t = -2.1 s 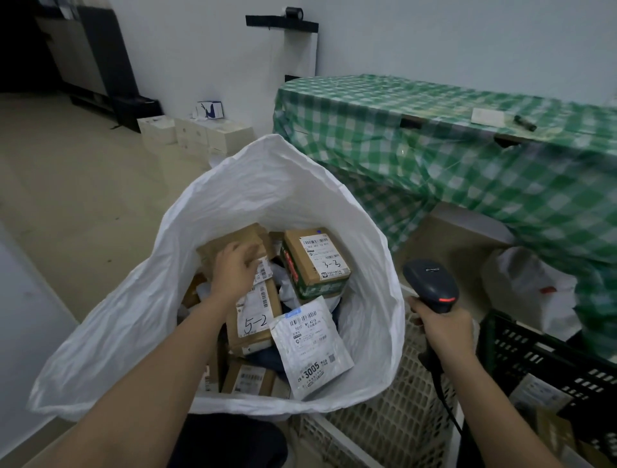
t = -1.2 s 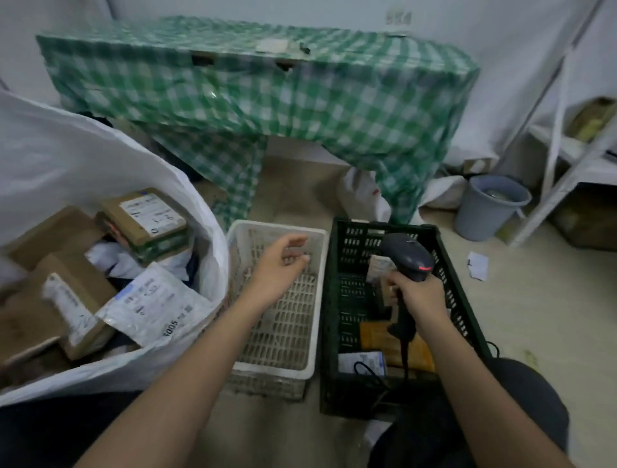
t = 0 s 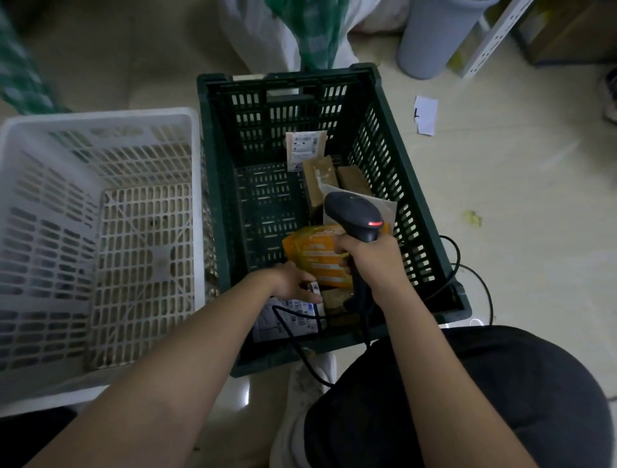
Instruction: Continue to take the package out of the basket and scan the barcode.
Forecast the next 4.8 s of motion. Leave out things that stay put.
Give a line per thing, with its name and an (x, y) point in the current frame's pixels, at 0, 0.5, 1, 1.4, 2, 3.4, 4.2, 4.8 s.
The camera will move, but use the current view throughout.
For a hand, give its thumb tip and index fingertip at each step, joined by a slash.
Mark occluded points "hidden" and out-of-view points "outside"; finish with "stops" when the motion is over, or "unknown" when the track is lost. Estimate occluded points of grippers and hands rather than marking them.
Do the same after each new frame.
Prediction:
black barcode scanner: (357, 226) (357, 228) (355, 193) (345, 205) (350, 183) (214, 196) (210, 178) hidden
black package with white label: (287, 315) (288, 313) (291, 313) (291, 309) (301, 281) (167, 222) (153, 217) outside
left hand: (324, 298)/(314, 280) (310, 300)/(310, 284) (318, 291)/(325, 275) (306, 307)/(319, 267) (305, 293)/(317, 243) (109, 250)/(57, 211) (38, 268)/outside unknown
right hand: (336, 242)/(340, 243) (335, 243)/(339, 246) (343, 216)/(347, 203) (341, 229)/(344, 209) (344, 199)/(354, 200) (195, 226)/(215, 228) (186, 211)/(201, 212) unknown

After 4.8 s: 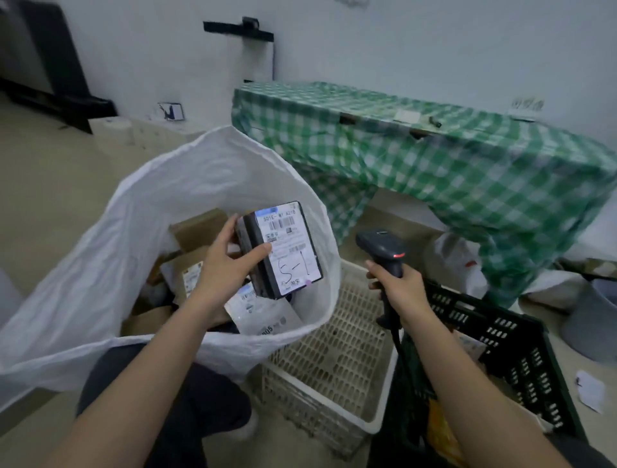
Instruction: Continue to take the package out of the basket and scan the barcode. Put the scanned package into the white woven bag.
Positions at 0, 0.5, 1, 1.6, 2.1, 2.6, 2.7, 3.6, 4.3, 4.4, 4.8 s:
black barcode scanner: (385, 254) (346, 229) (413, 274) (504, 322) (454, 302) (454, 301) (454, 300) (385, 286) (370, 314) stops
black package with white label: (281, 249) (226, 223) (225, 233) stops
small peach envelope marked 4032: (469, 345) (469, 345) (469, 345) (469, 345) (469, 345) (453, 349) (454, 344) (416, 310) (397, 320) stops
left hand: (267, 244)/(235, 212) (226, 224)/(218, 207) (337, 237)/(331, 229) (506, 341)/(506, 331) (453, 315)/(451, 308) (451, 311)/(450, 307) (452, 312)/(448, 307) (391, 302)/(388, 296) (375, 332)/(374, 317) (377, 332)/(374, 316) (377, 332)/(368, 317)
right hand: (368, 262)/(371, 266) (332, 237)/(339, 243) (399, 283)/(400, 292) (504, 333)/(483, 324) (471, 329)/(472, 324) (465, 344)/(467, 340) (470, 346)/(468, 341) (435, 303)/(438, 296) (418, 310)/(417, 304) stops

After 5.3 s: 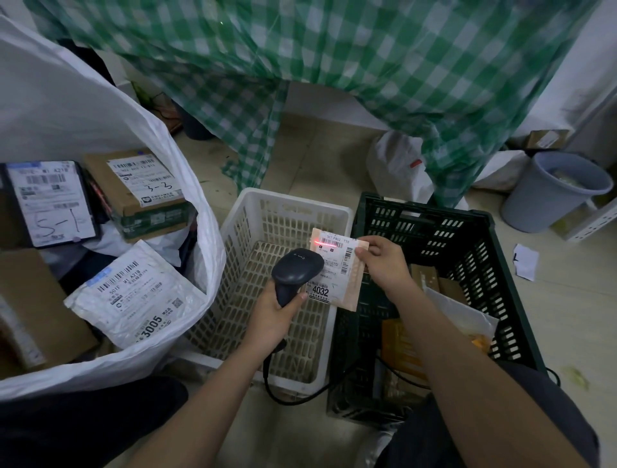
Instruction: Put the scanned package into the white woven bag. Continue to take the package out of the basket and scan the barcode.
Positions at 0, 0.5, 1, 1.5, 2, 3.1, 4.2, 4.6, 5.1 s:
black barcode scanner: (294, 275) (286, 243) outside outside (253, 180) (418, 234) (327, 244) (313, 234) (331, 256)
small peach envelope marked 4032: (336, 269) (344, 259) (174, 191) (108, 322) stops
white padded mailer marked 7002: (461, 317) (461, 317) (461, 317) (461, 317) (461, 317) (449, 310) (402, 240) (376, 269) (357, 294)
left hand: (305, 294)/(295, 275) (298, 261)/(294, 254) outside/(36, 224) outside (261, 197)/(261, 177) (421, 245)/(416, 235) (326, 264)/(335, 257) (311, 247)/(319, 248) (332, 262)/(333, 263)
right hand: (359, 247)/(357, 240) (377, 238)/(377, 227) (213, 156)/(213, 137) (64, 212)/(75, 183) (293, 231)/(280, 208) (460, 307)/(456, 301) (450, 251)/(450, 240) (403, 224)/(392, 220) (360, 252)/(381, 226)

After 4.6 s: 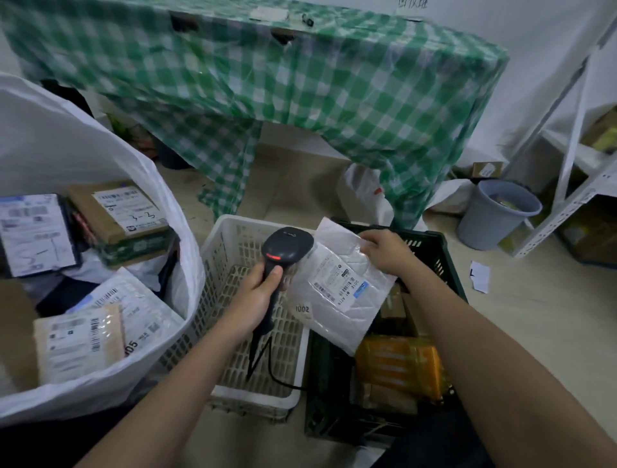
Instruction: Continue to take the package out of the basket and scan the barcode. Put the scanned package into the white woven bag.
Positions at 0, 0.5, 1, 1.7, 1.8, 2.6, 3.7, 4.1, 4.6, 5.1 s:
black barcode scanner: (282, 255) (301, 275) (303, 291) (292, 285) (293, 283) (296, 293) (241, 237) outside outside (209, 215)
white padded mailer marked 7002: (340, 285) (326, 307) (325, 311) (344, 281) (340, 278) (338, 281) (296, 228) outside outside outside
left hand: (281, 266)/(288, 267) (302, 280)/(303, 282) (300, 299)/(303, 293) (294, 308)/(291, 297) (299, 308)/(292, 300) (297, 306)/(292, 309) (249, 250)/(253, 258) outside/(13, 253) outside (219, 241)/(230, 246)
right hand: (361, 245)/(352, 241) (327, 271)/(346, 247) (344, 312)/(349, 302) (356, 247)/(351, 239) (352, 246)/(349, 240) (348, 250)/(344, 245) (352, 205)/(347, 193) (167, 159)/(164, 145) (64, 249)/(70, 218) (289, 268)/(283, 262)

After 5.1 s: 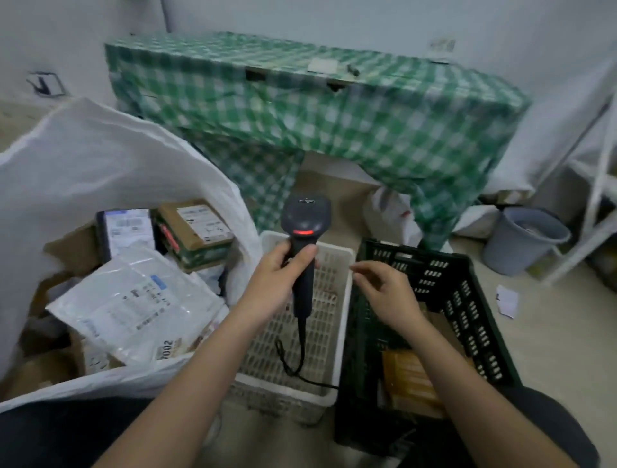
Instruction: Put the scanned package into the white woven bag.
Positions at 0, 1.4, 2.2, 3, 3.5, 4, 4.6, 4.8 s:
black barcode scanner: (305, 228) (375, 265) (370, 261) (372, 265) (365, 267) (346, 284) (349, 272) (351, 276)
small brown Pomelo cardboard box: hidden (389, 319) (377, 317) (405, 318) (416, 284) (384, 301) (391, 292) (389, 292)
left hand: (311, 248)/(317, 252) (372, 271)/(377, 270) (367, 266)/(373, 267) (369, 272)/(373, 273) (361, 272)/(367, 275) (342, 294)/(352, 295) (345, 277)/(352, 293) (349, 276)/(353, 298)
right hand: (353, 276)/(347, 270) (389, 350)/(411, 332) (364, 327)/(373, 320) (395, 321)/(406, 314) (420, 296)/(436, 295) (396, 312)/(397, 299) (390, 309)/(416, 284) (386, 313)/(408, 287)

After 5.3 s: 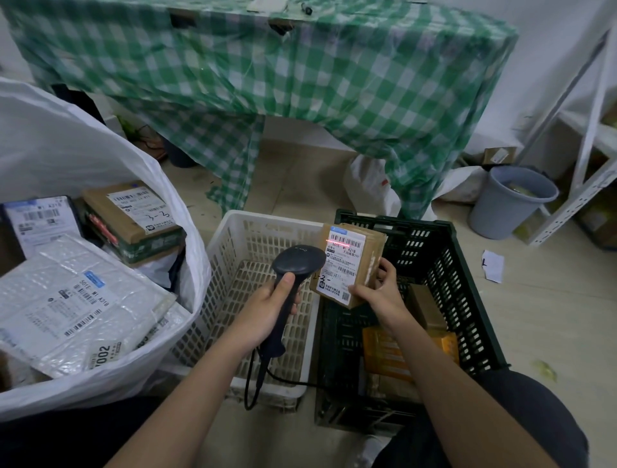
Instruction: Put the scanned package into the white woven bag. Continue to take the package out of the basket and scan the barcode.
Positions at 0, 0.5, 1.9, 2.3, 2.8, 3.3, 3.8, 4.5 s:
black barcode scanner: (295, 268) (302, 268) outside outside outside outside outside (44, 206)
small brown Pomelo cardboard box: (348, 264) (346, 265) outside outside (17, 175) (7, 164) (4, 172) outside
left hand: (292, 271)/(303, 296) (296, 271)/(309, 293) outside outside outside outside outside/(2, 245) (40, 217)/(83, 215)
right hand: (347, 289)/(376, 257) (345, 290)/(373, 255) (74, 250)/(122, 168) (62, 217)/(27, 173) (114, 224)/(73, 191) (110, 212)/(66, 174) (89, 202)/(62, 172) (137, 216)/(129, 203)

